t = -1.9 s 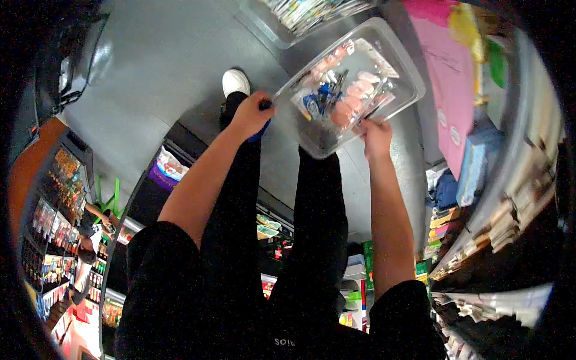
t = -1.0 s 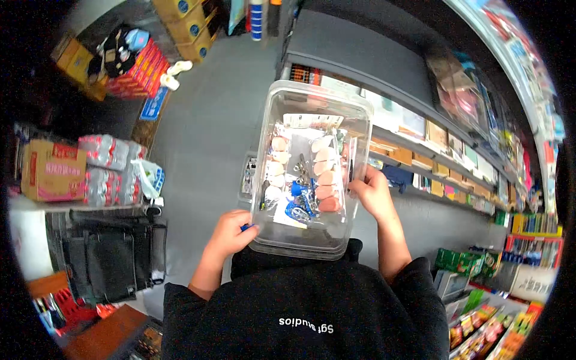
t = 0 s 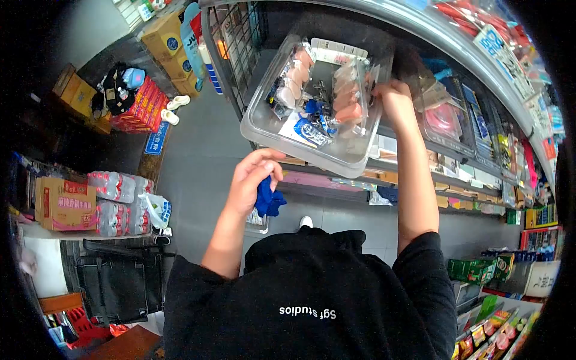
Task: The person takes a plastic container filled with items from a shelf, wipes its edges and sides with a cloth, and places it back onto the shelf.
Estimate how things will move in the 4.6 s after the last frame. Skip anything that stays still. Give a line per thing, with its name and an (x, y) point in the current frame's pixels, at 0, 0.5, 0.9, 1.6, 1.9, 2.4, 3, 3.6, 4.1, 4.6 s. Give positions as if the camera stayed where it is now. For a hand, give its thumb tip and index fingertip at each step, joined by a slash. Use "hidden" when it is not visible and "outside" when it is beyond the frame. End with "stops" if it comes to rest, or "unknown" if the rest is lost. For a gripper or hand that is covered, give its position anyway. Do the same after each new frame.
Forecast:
blue cloth: (268, 198) (289, 182) (295, 180) (400, 171) (379, 130) (372, 145) (405, 122) (388, 154) (369, 161) (358, 156)
left hand: (269, 162)/(282, 156) (289, 144)/(294, 139) (294, 144)/(297, 139) (333, 149)/(342, 146) (326, 122)/(350, 136) (331, 130)/(349, 138) (333, 126)/(353, 141) (331, 126)/(351, 141) (334, 129)/(351, 146) (334, 122)/(350, 142)
right hand: (379, 87)/(375, 88) (362, 67)/(361, 71) (393, 129)/(388, 131) (403, 170)/(406, 160) (389, 138)/(385, 120) (373, 158)/(375, 144) (414, 127)/(411, 122) (419, 151)/(396, 132) (371, 136)/(368, 140) (367, 141)/(366, 138)

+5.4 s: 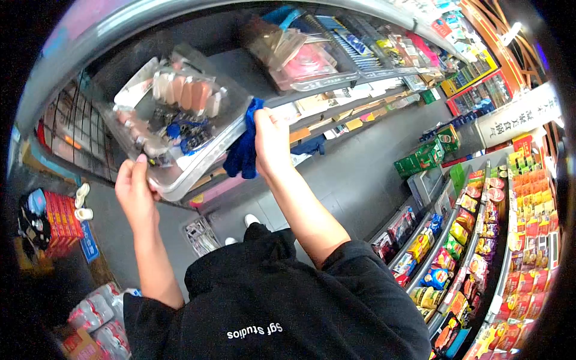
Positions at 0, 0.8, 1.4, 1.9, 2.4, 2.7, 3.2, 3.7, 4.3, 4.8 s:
blue cloth: (245, 144) (215, 182) (232, 163) (234, 164) (263, 153) (245, 140) (197, 178) (198, 162) (246, 132) (187, 174)
left hand: (142, 154)/(142, 175) (143, 156)/(145, 152) (141, 152)/(140, 164) (139, 156)/(137, 163) (139, 152)/(136, 163) (144, 152)/(142, 162) (144, 153)/(143, 167) (148, 153)/(146, 166) (145, 155)/(143, 166) (142, 156)/(138, 168)
right hand: (254, 111)/(244, 115) (241, 144)/(240, 156) (260, 120)/(260, 134) (258, 116)/(255, 119) (283, 108)/(283, 109) (247, 144)/(249, 130) (189, 211)/(171, 198) (193, 197)/(174, 191) (250, 149)/(239, 137) (190, 198)/(174, 189)

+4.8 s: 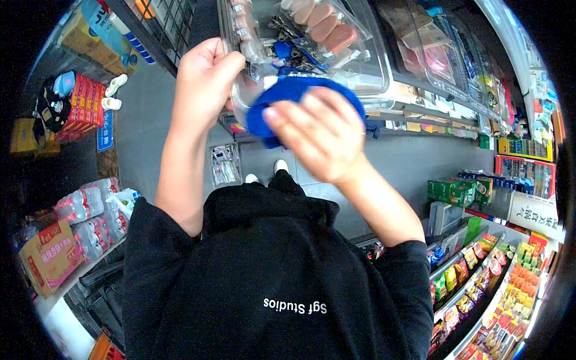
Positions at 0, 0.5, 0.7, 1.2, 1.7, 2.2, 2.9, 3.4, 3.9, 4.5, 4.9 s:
clear plastic container with items: (302, 45) (305, 47) (311, 46) (323, 47) (326, 46) (333, 54) (316, 47) (316, 47) (327, 43) stops
blue cloth: (301, 103) (357, 96) (309, 110) (328, 110) (325, 112) (294, 116) (365, 151) (364, 133) (381, 106) (329, 116) (432, 123)
left hand: (238, 55)/(228, 66) (244, 57)/(235, 66) (255, 57)/(243, 72) (280, 61)/(273, 75) (287, 62)/(280, 73) (290, 62)/(288, 66) (240, 39)/(238, 57) (228, 95)/(224, 82) (277, 88)/(268, 84) (265, 86)/(250, 84) (260, 88)/(248, 86)
right hand: (287, 132)/(278, 113) (335, 118)/(334, 103) (268, 132)/(264, 123) (317, 134)/(317, 122) (321, 145)/(316, 131) (294, 130)/(291, 115) (386, 148)/(382, 142) (387, 141)/(385, 133) (414, 108)/(399, 93) (375, 111)/(366, 97) (451, 135)/(448, 115)

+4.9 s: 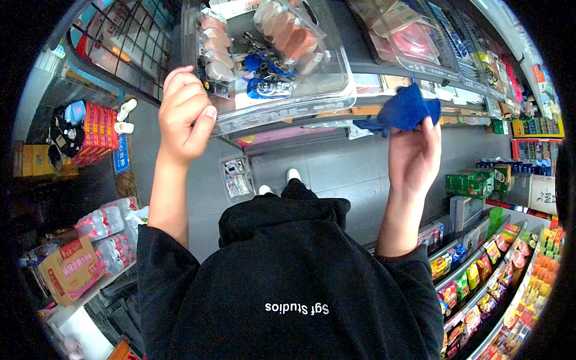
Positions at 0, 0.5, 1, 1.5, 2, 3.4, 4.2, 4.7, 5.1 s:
clear plastic container with items: (267, 57) (267, 55) (262, 55) (257, 70) (257, 74) (258, 68) (264, 70) (266, 68) (267, 64)
blue cloth: (408, 110) (373, 97) (381, 104) (296, 122) (326, 115) (319, 114) (345, 100) (347, 93) (372, 61)
left hand: (215, 111)/(205, 111) (226, 130)/(216, 99) (283, 124)/(281, 94) (287, 125)/(268, 95) (289, 122)/(264, 107) (286, 124)/(258, 108) (290, 122)/(261, 109) (289, 121)/(262, 107) (288, 118)/(260, 107)
right hand: (431, 120)/(425, 97) (392, 98)/(389, 87) (380, 99)/(379, 76) (309, 112)/(294, 104) (344, 113)/(327, 102) (321, 96)/(311, 92) (365, 100)/(363, 91) (374, 98)/(363, 87) (378, 43)/(374, 34)

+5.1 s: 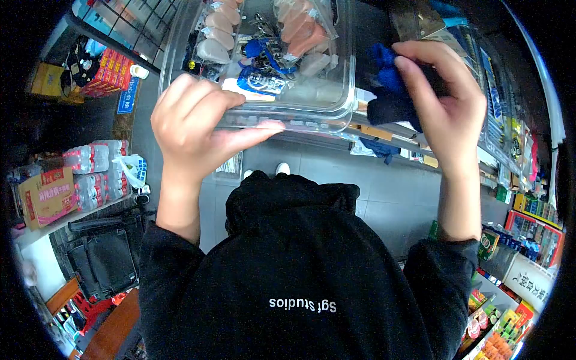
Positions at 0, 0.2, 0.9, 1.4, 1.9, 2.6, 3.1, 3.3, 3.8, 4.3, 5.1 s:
clear plastic container with items: (261, 54) (260, 53) (263, 50) (265, 46) (263, 44) (263, 45) (261, 44) (264, 41) (267, 43) (262, 44) (257, 48)
blue cloth: (389, 85) (382, 102) (294, 172) (349, 131) (341, 125) (334, 122) (350, 39) (354, 55) (348, 88) (357, 51) (358, 59)
left hand: (267, 121)/(235, 102) (268, 120)/(237, 102) (260, 125)/(233, 103) (266, 126)/(236, 104) (258, 129)/(230, 101) (259, 130)/(225, 104) (255, 135)/(218, 105) (257, 130)/(219, 102) (255, 126)/(220, 101) (252, 125)/(218, 100) (237, 127)/(207, 84)
right hand: (404, 66)/(403, 54) (404, 65)/(401, 49) (296, 167)/(307, 161) (354, 101)/(358, 90) (347, 110)/(353, 99) (334, 104)/(340, 93) outside outside (357, 31)/(357, 27) outside outside

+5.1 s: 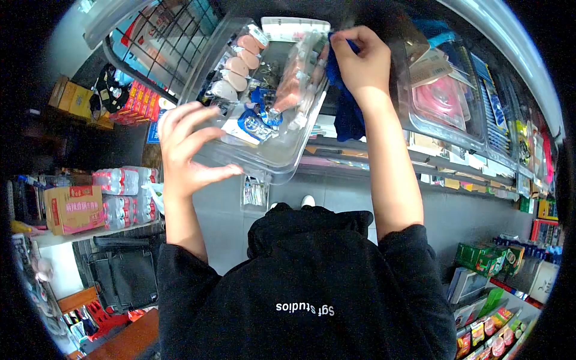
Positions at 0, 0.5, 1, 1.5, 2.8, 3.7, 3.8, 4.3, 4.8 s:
clear plastic container with items: (259, 94) (261, 85) (263, 90) (263, 90) (270, 85) (300, 85) stops
blue cloth: (345, 94) (322, 111) (355, 84) (328, 115) (361, 159) (319, 181) (307, 189) (300, 193) (315, 204)
left hand: (242, 164)/(216, 130) (203, 139)/(204, 148) (205, 161)/(194, 171) (205, 164)/(195, 173) (288, 150)/(284, 147) (307, 192)/(302, 189) (291, 184)/(293, 181) (260, 168)/(269, 167) (249, 109)/(257, 128)
right hand: (334, 37)/(337, 36) (330, 65)/(332, 67) (360, 32)/(367, 31) (338, 66)/(344, 61) (388, 140)/(382, 112) (331, 191)/(343, 158) (324, 195)/(324, 171) (357, 194)/(322, 190) (306, 205)/(314, 181)

